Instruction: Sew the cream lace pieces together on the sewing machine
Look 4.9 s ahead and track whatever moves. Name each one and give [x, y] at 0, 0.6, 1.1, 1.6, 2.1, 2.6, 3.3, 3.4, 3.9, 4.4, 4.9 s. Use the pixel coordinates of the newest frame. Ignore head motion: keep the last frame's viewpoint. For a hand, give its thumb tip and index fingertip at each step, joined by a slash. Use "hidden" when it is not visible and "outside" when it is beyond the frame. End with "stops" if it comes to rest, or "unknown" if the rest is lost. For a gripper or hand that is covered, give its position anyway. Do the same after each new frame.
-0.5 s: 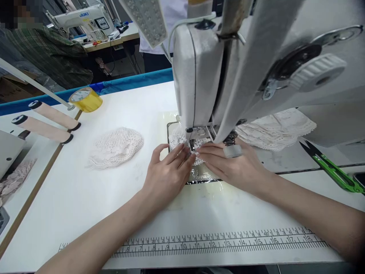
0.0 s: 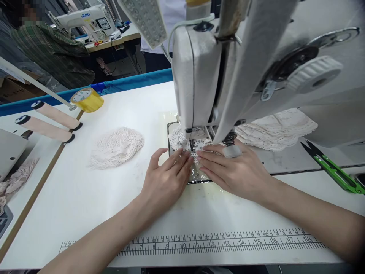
cream lace piece: [186, 142] [184, 139] [183, 138] [182, 136] [197, 172] [199, 169] [198, 164] [196, 163] [195, 163] [196, 165] [193, 158]
left hand: [189, 167]/[195, 159] [188, 162]/[194, 154] [186, 160]/[194, 150] [188, 160]/[187, 144] [190, 165]/[196, 154] [197, 174]/[197, 158] [200, 197]/[199, 175] [196, 191]/[195, 181] [188, 176]/[197, 162] [188, 175]/[195, 162] [185, 167]/[194, 156]
right hand: [202, 165]/[199, 160] [202, 161]/[199, 157] [202, 160]/[198, 155] [209, 154]/[202, 155] [212, 159]/[200, 160] [216, 157]/[210, 166] [213, 163]/[204, 166] [209, 172]/[205, 170] [208, 166]/[200, 169] [209, 168]/[200, 169] [208, 162]/[197, 165]

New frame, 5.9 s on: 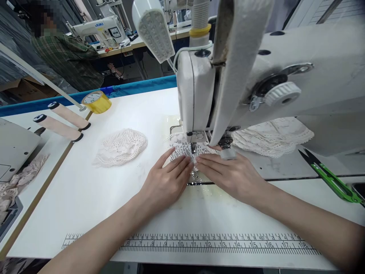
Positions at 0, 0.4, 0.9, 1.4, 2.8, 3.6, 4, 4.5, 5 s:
cream lace piece: [189, 151] [186, 146] [188, 147] [183, 141] [161, 158] [186, 187] [187, 193] [186, 192] [190, 185]
left hand: [189, 174]/[196, 165] [190, 170]/[195, 159] [192, 176]/[194, 164] [191, 168]/[193, 156] [180, 172]/[178, 173] [197, 179]/[190, 184] [192, 169]/[188, 183] [192, 170]/[185, 182] [188, 177]/[186, 179]
right hand: [210, 163]/[197, 165] [213, 160]/[196, 157] [213, 162]/[199, 163] [212, 160]/[197, 157] [210, 165]/[197, 163] [197, 186]/[201, 182] [197, 184]/[202, 181] [197, 182]/[202, 181] [199, 179]/[199, 179]

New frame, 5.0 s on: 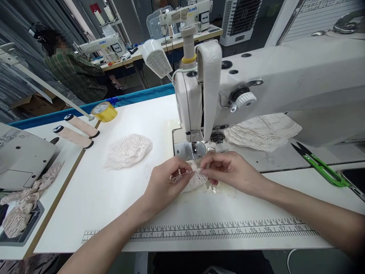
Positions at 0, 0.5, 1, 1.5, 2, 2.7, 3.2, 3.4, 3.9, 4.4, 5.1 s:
cream lace piece: [193, 178] [187, 169] [187, 170] [179, 174] [178, 176] [180, 176] [179, 177] [179, 177] [153, 157] [180, 156] [183, 160]
left hand: [191, 172]/[189, 173] [188, 181]/[184, 193] [182, 165]/[179, 170] [181, 157]/[178, 160] [181, 160]/[181, 164] [184, 162]/[183, 163] [183, 159]/[183, 163] [183, 158]/[182, 163] [148, 138]/[145, 140] [191, 171]/[195, 169] [195, 169]/[185, 148]
right hand: [200, 172]/[201, 173] [203, 169]/[200, 171] [202, 169]/[195, 162] [200, 168]/[198, 170] [200, 167]/[196, 169] [199, 169]/[197, 170] [199, 168]/[198, 170] [199, 169]/[197, 170] [201, 167]/[193, 155] [206, 162]/[194, 160] [208, 162]/[196, 164]

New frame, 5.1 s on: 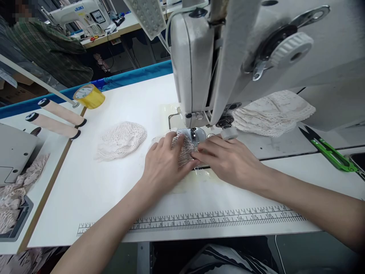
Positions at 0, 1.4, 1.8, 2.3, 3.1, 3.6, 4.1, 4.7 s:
cream lace piece: [181, 148] [176, 125] [175, 122] [173, 122] [185, 131] [183, 128] [182, 127] [181, 126]
left hand: [194, 158]/[183, 136] [187, 149]/[191, 134] [188, 150]/[189, 131] [188, 150]/[189, 131] [187, 152]/[191, 142] [190, 153]/[193, 141] [190, 153]/[192, 138] [190, 153]/[191, 138]
right hand: [209, 150]/[196, 153] [214, 141]/[201, 134] [205, 143]/[197, 132] [203, 142]/[198, 129] [211, 144]/[201, 144] [206, 146]/[206, 147] [205, 146]/[206, 146] [204, 146]/[203, 143]

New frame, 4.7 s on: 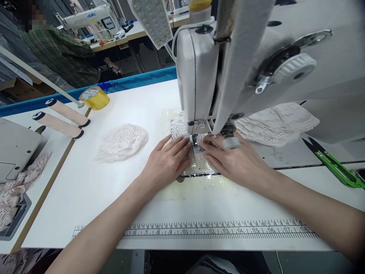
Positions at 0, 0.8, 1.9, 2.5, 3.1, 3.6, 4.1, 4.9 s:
cream lace piece: [182, 131] [180, 130] [198, 189] [195, 181] [192, 189] [188, 200] [193, 207] [194, 205]
green thread snips: [332, 164] [332, 164] [332, 164] [332, 164] [332, 164] [317, 152] [314, 163] [220, 203]
left hand: [191, 159]/[192, 143] [189, 157]/[189, 140] [188, 168]/[188, 168] [180, 168]/[184, 178] [181, 173]/[181, 183] [178, 181]/[171, 194] [174, 188]/[166, 204] [179, 200]/[174, 210]
right hand: [205, 153]/[205, 150] [208, 151]/[207, 149] [204, 168]/[203, 169] [214, 182]/[211, 185] [227, 220]/[223, 223] [317, 175]/[306, 159] [340, 183]/[315, 161] [231, 235]/[202, 197]

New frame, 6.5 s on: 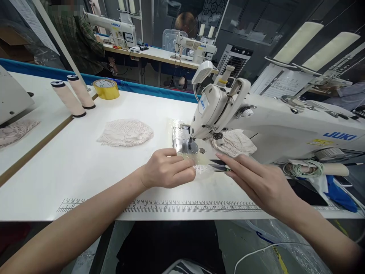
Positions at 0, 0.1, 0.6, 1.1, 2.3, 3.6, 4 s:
green thread snips: [222, 167] [218, 167] [208, 173] stops
right hand: [229, 173]/[217, 157] [227, 171]/[215, 157] [220, 174]/[206, 164] [218, 174]/[204, 164] [220, 172]/[206, 163] stops

